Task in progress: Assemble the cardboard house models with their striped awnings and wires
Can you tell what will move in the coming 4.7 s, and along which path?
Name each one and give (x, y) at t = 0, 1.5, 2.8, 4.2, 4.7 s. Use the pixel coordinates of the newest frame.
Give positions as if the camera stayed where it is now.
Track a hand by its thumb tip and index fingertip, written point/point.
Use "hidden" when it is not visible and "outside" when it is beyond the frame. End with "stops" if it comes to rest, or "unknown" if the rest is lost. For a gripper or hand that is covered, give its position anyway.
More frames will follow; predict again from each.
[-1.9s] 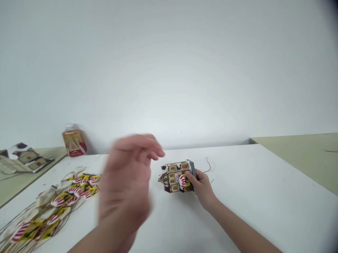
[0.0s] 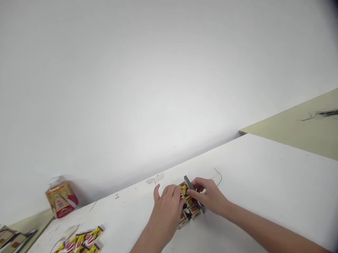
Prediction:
cardboard house model with striped awning: (188, 204) (189, 211) stops
left hand: (181, 197)/(185, 194) (182, 197)/(186, 203) (186, 200)/(185, 210) (185, 199)/(185, 210) (186, 199)/(188, 194)
right hand: (189, 190)/(192, 193) (199, 222)/(186, 198) (195, 212)/(188, 187) (190, 192)/(186, 196) (190, 192)/(187, 195)

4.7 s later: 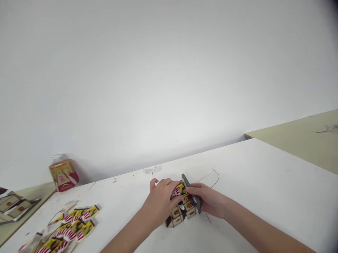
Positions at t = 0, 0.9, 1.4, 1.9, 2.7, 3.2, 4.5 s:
left hand: (181, 194)/(183, 189) (180, 190)/(181, 189) (180, 191)/(181, 190) (178, 191)/(180, 193) (180, 192)/(182, 192) (180, 193)/(182, 191) (179, 191)/(180, 198)

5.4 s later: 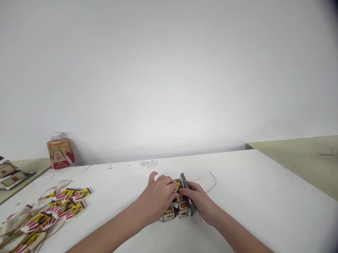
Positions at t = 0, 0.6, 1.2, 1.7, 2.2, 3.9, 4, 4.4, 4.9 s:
left hand: (176, 190)/(177, 194) (175, 190)/(176, 195) (174, 189)/(174, 193) (176, 193)/(176, 192) (186, 205)/(180, 189) outside outside outside outside
right hand: (180, 188)/(177, 187) (179, 188)/(176, 187) (179, 188)/(177, 186) (179, 190)/(175, 189) (181, 192)/(180, 192) (187, 186)/(187, 183) (187, 185)/(187, 183) (186, 187)/(186, 185) (185, 192)/(185, 189)

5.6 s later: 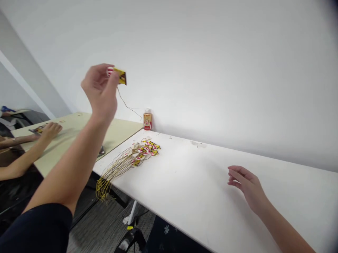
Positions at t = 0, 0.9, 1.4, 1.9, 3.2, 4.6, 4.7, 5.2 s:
cardboard house model with gray base: outside outside outside outside outside (254, 168) (255, 169) (258, 183)
cardboard house model with gray base: outside outside outside outside outside (240, 158) (246, 148) (244, 148)
striped awning piece with wire: (117, 75) (296, 165) hidden hidden hidden hidden hidden hidden
left hand: (120, 76)/(117, 71) (289, 169)/(306, 168) unknown
right hand: (230, 169)/(228, 170) (311, 157)/(302, 154) (300, 158)/(294, 160) (292, 158)/(287, 158) (268, 158)/(264, 161) outside/(313, 166) outside/(315, 169) (332, 169)/(315, 172)

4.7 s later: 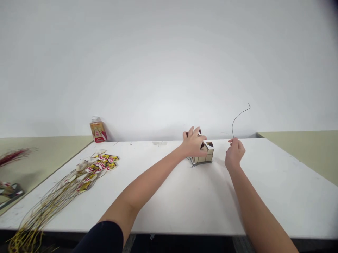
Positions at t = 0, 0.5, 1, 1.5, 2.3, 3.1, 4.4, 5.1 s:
cardboard house model with gray base: (202, 153) (201, 164) (173, 165) (171, 166) (168, 165) (171, 165) (168, 165) (166, 166)
striped awning piece with wire: hidden hidden hidden hidden (204, 166) hidden hidden (194, 156)
left hand: (206, 154)/(207, 140) (192, 163)/(202, 162) (157, 162)/(168, 157) (153, 169)/(169, 158) (165, 178)/(167, 153) (172, 169)/(175, 157) (167, 165)/(168, 158) (164, 163)/(166, 155)
right hand: (238, 138)/(229, 143) (235, 140)/(229, 145) (221, 142)/(219, 146) (214, 144)/(212, 148) (207, 145)/(205, 150) (202, 147)/(201, 150) (175, 153)/(178, 157) (174, 154)/(174, 156)

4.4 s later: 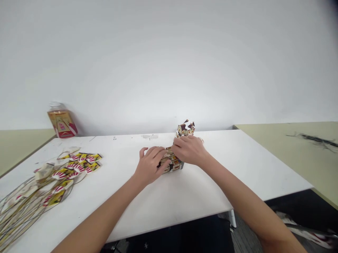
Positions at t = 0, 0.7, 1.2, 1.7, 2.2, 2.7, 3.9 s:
striped awning piece with wire: hidden (191, 149) (186, 155) (189, 156) (197, 147) (184, 137) (170, 150)
right hand: (176, 147)/(177, 151) (171, 148)/(171, 150) (188, 147)/(185, 143) (185, 162)/(186, 155) (194, 151)/(193, 146) (185, 142)/(185, 134) (174, 153)/(170, 148)

